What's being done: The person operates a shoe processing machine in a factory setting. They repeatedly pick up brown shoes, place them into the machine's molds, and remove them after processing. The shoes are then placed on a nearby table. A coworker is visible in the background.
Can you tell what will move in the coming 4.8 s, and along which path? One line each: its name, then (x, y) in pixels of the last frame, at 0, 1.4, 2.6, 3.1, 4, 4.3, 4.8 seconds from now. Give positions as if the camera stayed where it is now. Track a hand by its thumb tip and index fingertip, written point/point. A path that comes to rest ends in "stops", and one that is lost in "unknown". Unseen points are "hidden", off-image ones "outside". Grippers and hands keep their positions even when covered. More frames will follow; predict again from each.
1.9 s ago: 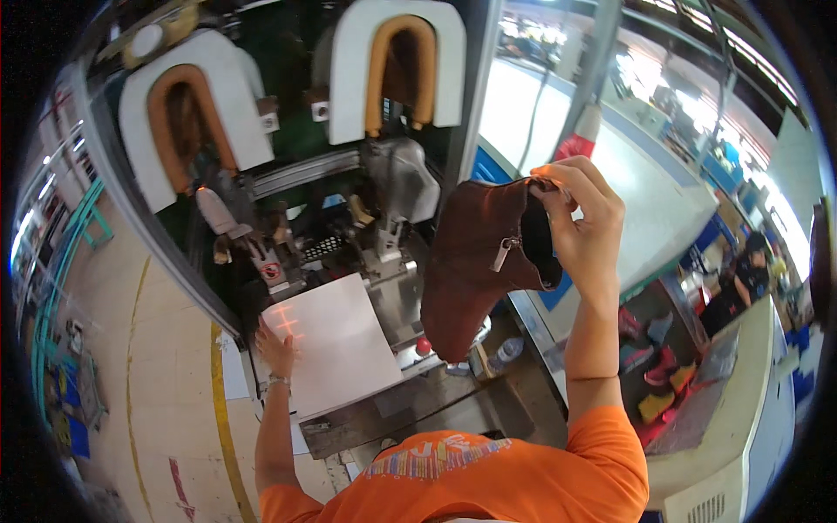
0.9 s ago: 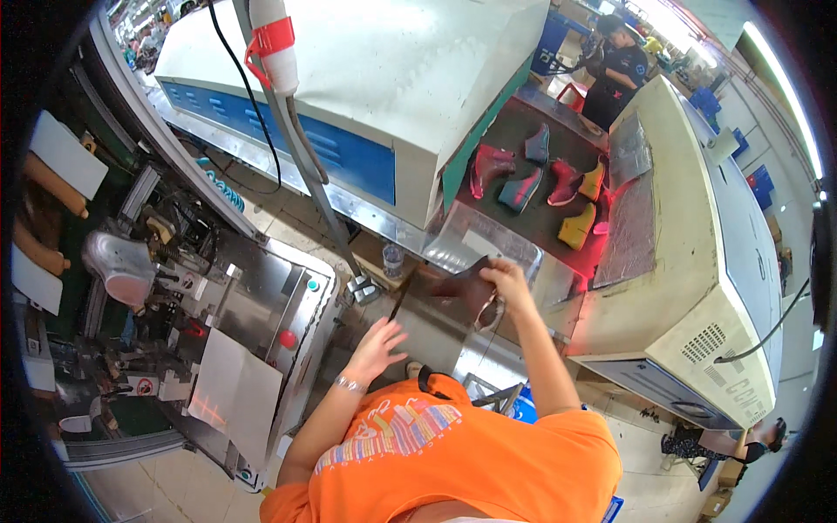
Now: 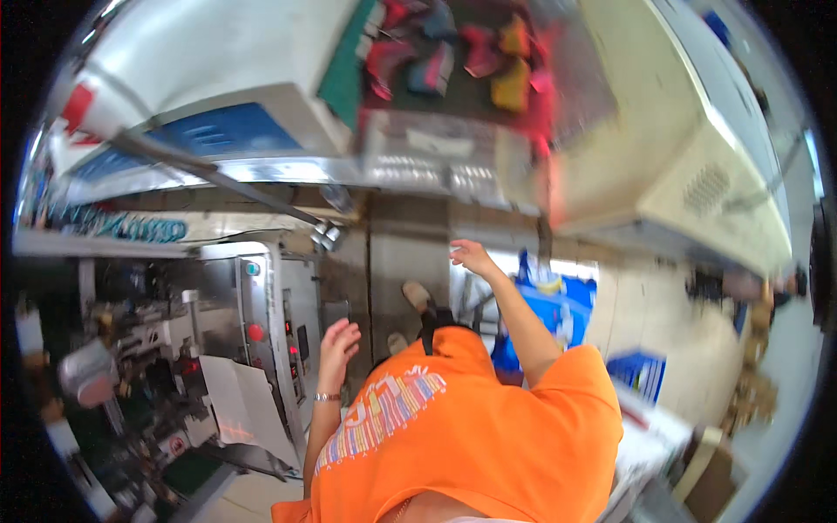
stool with blue cartoon cushion: (556, 311) (533, 332) (408, 350) (401, 366) (408, 355) (398, 359) (435, 339)
left hand: (347, 332)/(346, 322) (513, 326)/(498, 299) (374, 317)/(366, 282) (377, 373)/(343, 364) (277, 479)/(287, 466) (283, 465)/(289, 452) unknown
right hand: (450, 255)/(449, 246) (579, 319)/(565, 314) (447, 350)/(438, 347) (443, 362)/(431, 358) (454, 366)/(447, 360) (429, 384)/(428, 356) (437, 375)/(425, 355)

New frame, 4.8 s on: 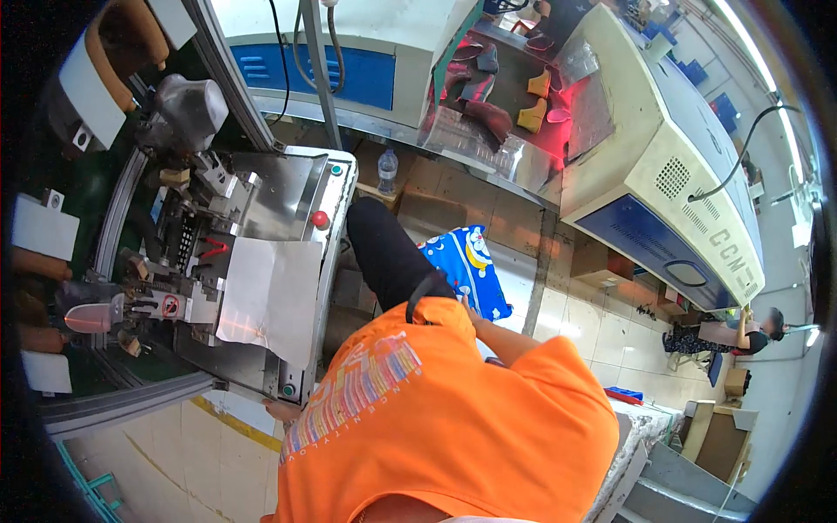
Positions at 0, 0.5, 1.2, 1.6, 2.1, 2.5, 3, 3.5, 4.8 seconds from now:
stool with blue cartoon cushion: (466, 271) (470, 238) (381, 273) stops
brown leather boot upper: (490, 120) (490, 120) (470, 119) (463, 115) (343, 124) (324, 188) (193, 119) (195, 130) (188, 113)
right hand: (450, 326)/(442, 307) (497, 283)/(486, 284) (486, 111)/(479, 111) (477, 105)/(470, 107) (350, 103)/(327, 102) (308, 141)/(276, 155) (201, 81)/(191, 81) (201, 101)/(192, 106) (217, 151)/(209, 162)

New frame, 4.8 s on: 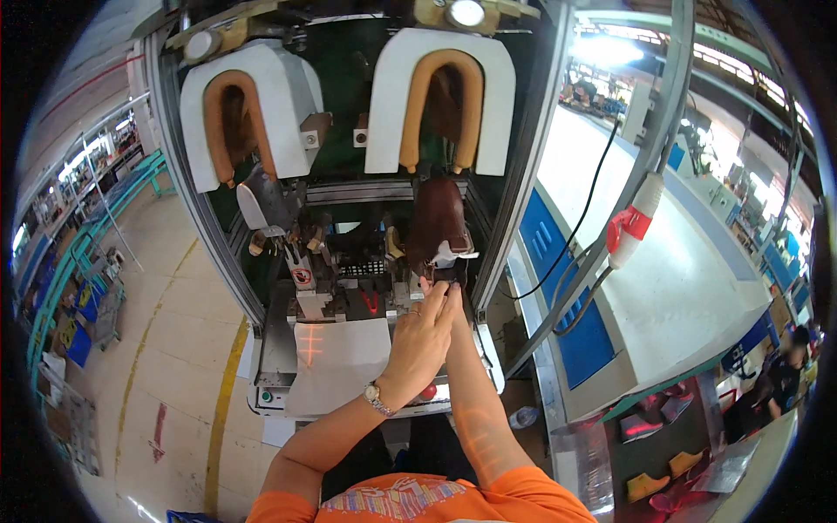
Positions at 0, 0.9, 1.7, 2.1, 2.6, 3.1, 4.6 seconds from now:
brown leather boot upper: hidden hidden hidden hidden hidden (664, 445) (461, 452)
left hand: (446, 330)/(453, 290) (429, 332)/(446, 296) (344, 390)/(337, 367) (378, 415)/(377, 398) (383, 433)/(387, 420) (367, 443)/(371, 437) (455, 433)/(461, 415)
right hand: (442, 267)/(431, 265) (434, 266)/(425, 261) (488, 388)/(502, 372) (490, 379)/(497, 373) (491, 374)/(497, 377) (537, 430)/(547, 424) (485, 432)/(496, 431)

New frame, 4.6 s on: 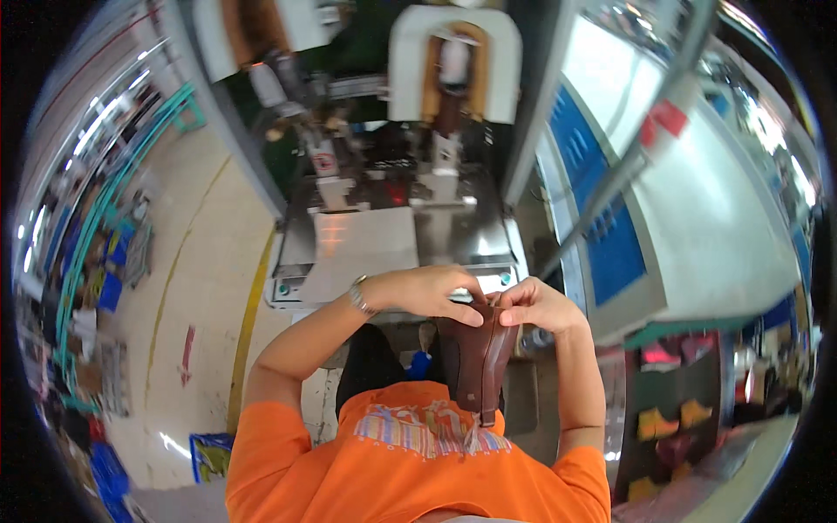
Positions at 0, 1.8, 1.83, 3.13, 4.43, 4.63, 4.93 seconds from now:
brown leather boot upper: (477, 356) (288, 96) (288, 98) (268, 82) (271, 97) stops
left hand: (468, 319)/(478, 301) (270, 77)/(272, 73) (271, 78)/(272, 75) (278, 148)/(280, 123) (285, 306)/(274, 299) (286, 299)/(275, 301) (272, 295)/(271, 301)
right hand: (501, 320)/(513, 324) (316, 56)/(322, 52) (316, 58)/(322, 54) (331, 144)/(323, 141) (442, 238)/(438, 236) (473, 250)/(470, 248) (488, 265)/(488, 263)

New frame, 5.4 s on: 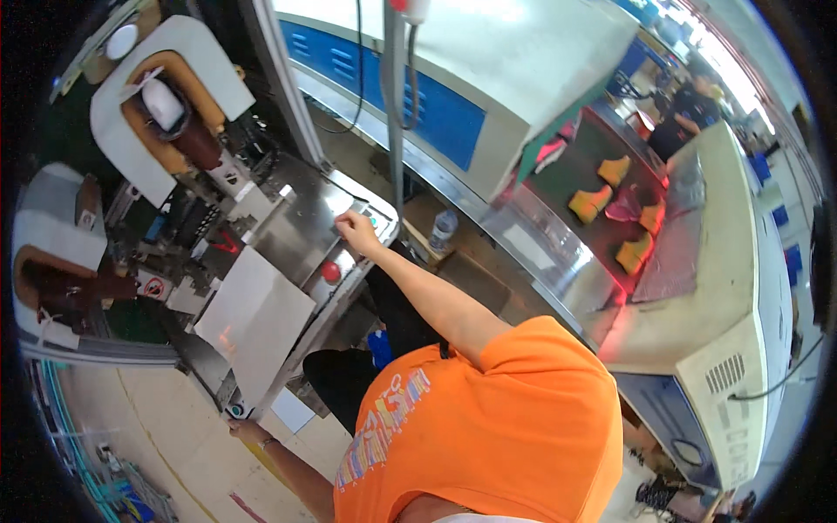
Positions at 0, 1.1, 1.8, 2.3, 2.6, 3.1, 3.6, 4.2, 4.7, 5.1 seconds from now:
brown leather boot upper: (180, 124) (180, 124) (185, 134) (304, 240) (414, 259) (520, 179) (581, 134) stops
brown leather boot upper: hidden hidden hidden hidden hidden (592, 275) (593, 283) (366, 196) (298, 309) (228, 188)
left hand: (231, 416)/(231, 422) (235, 415)/(238, 420) (207, 384)/(193, 380) (327, 274)/(326, 248) (394, 250)/(403, 243) (374, 284)/(382, 279) (365, 314)/(368, 306) (363, 213)/(368, 193) (282, 259)/(298, 251) (171, 206)/(171, 202)
right hand: (337, 224)/(336, 222) (344, 215)/(343, 216) (211, 109)/(189, 101) (277, 295)/(236, 192) (451, 289)/(444, 272) (604, 148)/(616, 163) (618, 267)/(622, 265) (459, 234)/(464, 201) (309, 222)/(293, 240) (243, 108)/(237, 110)

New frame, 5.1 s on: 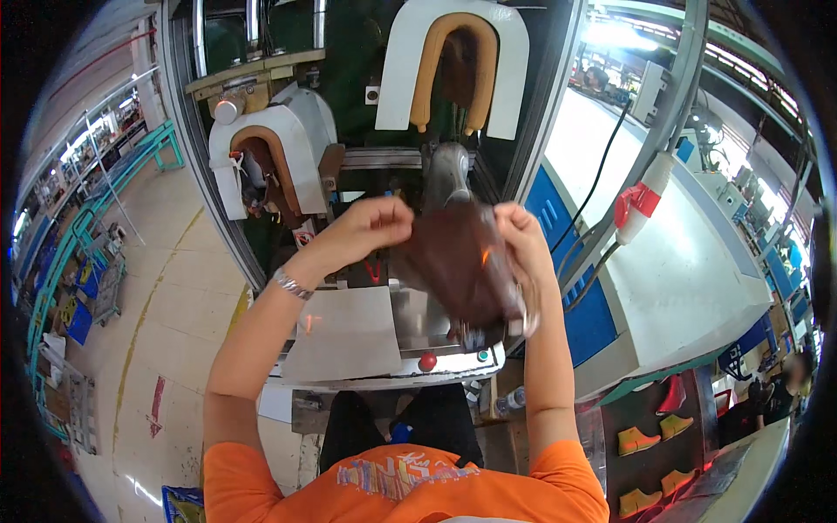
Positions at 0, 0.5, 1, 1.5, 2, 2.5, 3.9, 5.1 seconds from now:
brown leather boot upper: (265, 177) (265, 177) (265, 177) (265, 177) (265, 177) (265, 177) (257, 238) (642, 404)
brown leather boot upper: (464, 268) (446, 206) (442, 199) (445, 192) (449, 191) (446, 176) stops
left hand: (407, 228)/(407, 225) (407, 179)/(403, 168) (462, 289)/(464, 243) (449, 291)/(464, 251) (447, 288)/(465, 251) (324, 315)/(325, 295) (234, 321)/(230, 297) (423, 394)/(428, 391)
right hand: (494, 218)/(489, 215) (478, 197)/(466, 194) (450, 250)/(437, 246) (451, 242)/(442, 239) (443, 244)/(435, 241) (489, 357)/(506, 345) (290, 159)/(286, 151) (626, 418)/(635, 420)

